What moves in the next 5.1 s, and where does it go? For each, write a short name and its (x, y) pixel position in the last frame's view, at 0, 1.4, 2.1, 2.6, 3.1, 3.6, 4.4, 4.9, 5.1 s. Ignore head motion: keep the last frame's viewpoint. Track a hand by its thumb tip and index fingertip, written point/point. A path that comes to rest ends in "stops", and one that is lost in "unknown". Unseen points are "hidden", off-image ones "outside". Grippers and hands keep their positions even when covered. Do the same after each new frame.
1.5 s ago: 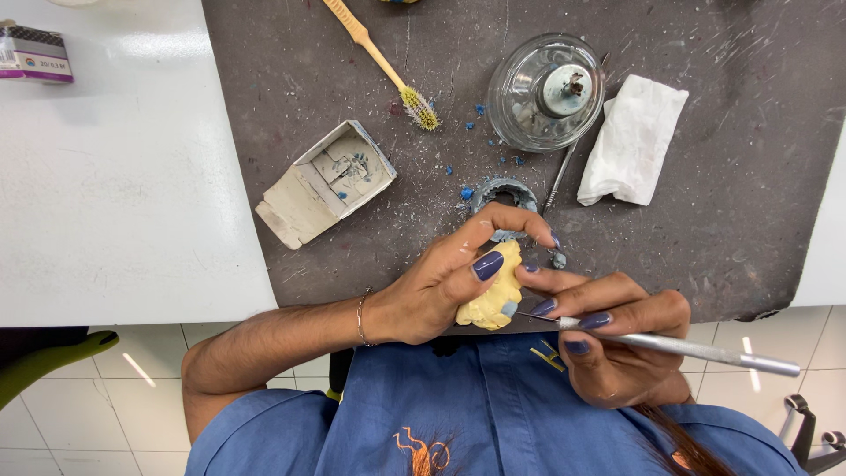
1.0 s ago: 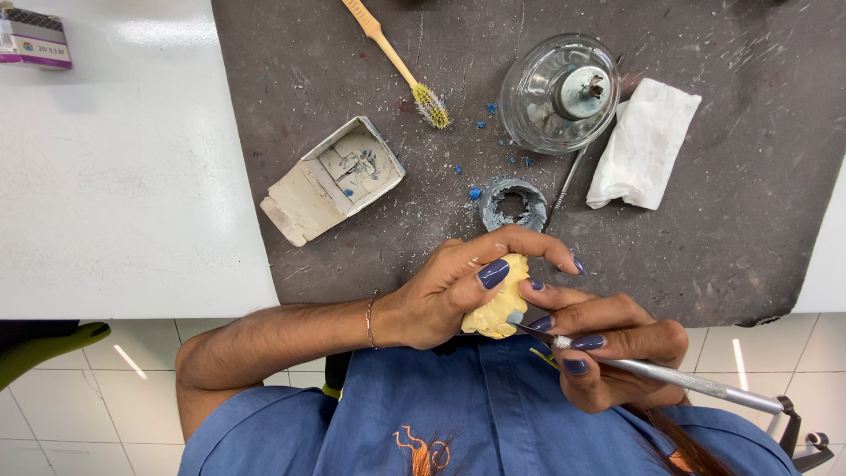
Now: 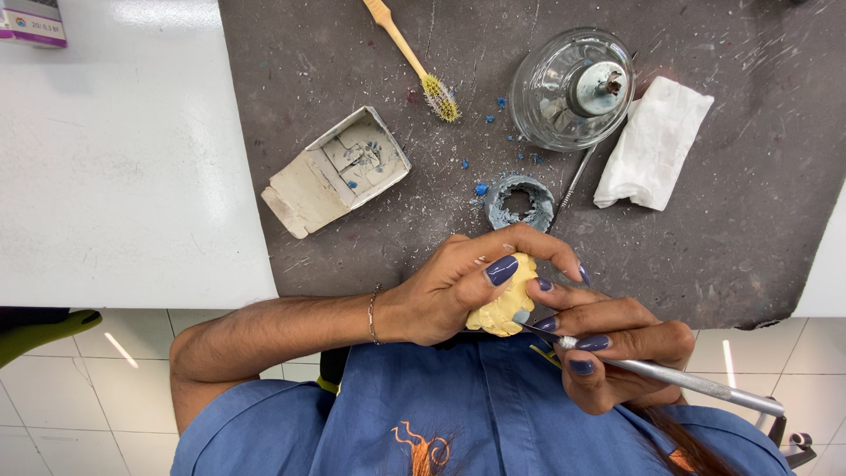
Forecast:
yellow dental cast with gray wax tooth: (502, 300) (501, 298) (501, 298) (500, 296) (499, 293) (497, 290) (538, 291) (550, 286) (548, 290)
silver-handled scalpel: (650, 372) (671, 345) (674, 368) (665, 362) (657, 352) (651, 343) (808, 293) (696, 189) (799, 216)
left hand: (488, 272)/(554, 273) (482, 276)/(556, 250) (480, 273)/(558, 255) (480, 269)/(558, 255) (484, 260)/(557, 251) (486, 253)/(556, 252) (531, 310)/(551, 209) (538, 321)/(565, 256) (545, 330)/(570, 263)
right hand: (583, 357)/(614, 334) (602, 356)/(623, 319) (580, 360)/(620, 334) (578, 357)/(618, 334) (583, 354)/(612, 322) (577, 345)/(610, 314) (805, 314)/(769, 265) (666, 211)/(683, 239) (770, 237)/(730, 242)

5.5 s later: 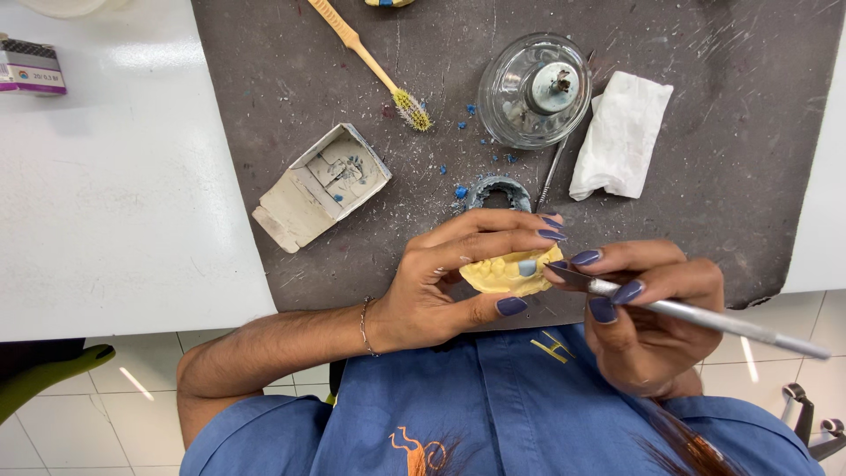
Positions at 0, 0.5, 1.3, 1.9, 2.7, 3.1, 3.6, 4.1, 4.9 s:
yellow dental cast with gray wax tooth: (510, 274) (509, 275) (508, 271) (509, 271) (509, 265) (507, 261) (508, 263) (507, 264) (501, 252)
silver-handled scalpel: (681, 311) (632, 376) (618, 372) (618, 369) (611, 361) (604, 348) (611, 346) (608, 348) (696, 176)
left hand: (514, 308)/(535, 251) (505, 321)/(533, 253) (506, 315)/(533, 252) (511, 317)/(536, 255) (508, 310)/(530, 245) (508, 302)/(528, 237) (510, 309)/(530, 241) (510, 312)/(530, 241) (475, 260)/(502, 214)
right hand: (615, 298)/(643, 284) (561, 344)/(606, 330) (538, 334)/(583, 324) (540, 337)/(585, 323) (537, 330)/(577, 321) (542, 325)/(582, 315) (539, 329)/(583, 320) (543, 328)/(585, 319) (624, 211)/(642, 211)

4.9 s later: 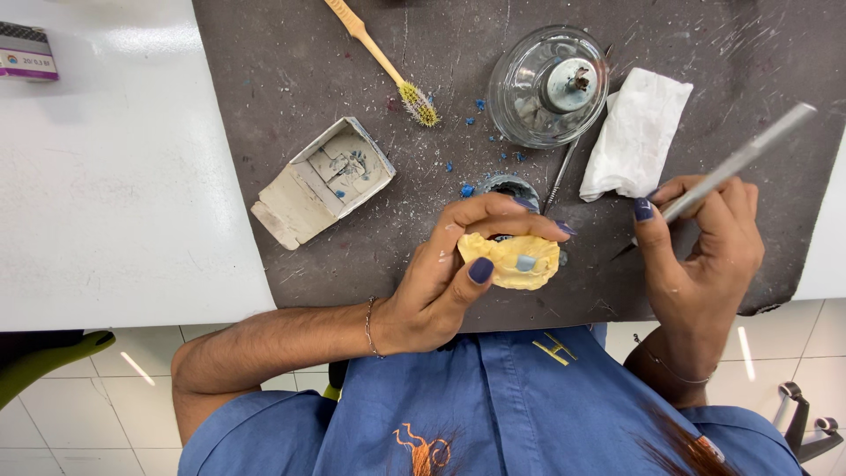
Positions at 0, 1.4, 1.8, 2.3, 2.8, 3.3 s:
yellow dental cast with gray wax tooth: (510, 259) (493, 232) (509, 245) (512, 266) (515, 275) (525, 275)
thin metal wax carving tool: hidden (588, 151) (611, 169) (787, 120) outside (703, 334)
left hand: (482, 268)/(511, 218) (506, 259)/(499, 148) (512, 283)/(507, 167) (505, 293)/(536, 214) (506, 306)/(538, 246) (532, 319)/(547, 234)
right hand: (636, 216)/(655, 216) (558, 220)/(588, 217) (594, 231)/(628, 221) outside outside (695, 339)/(697, 329)

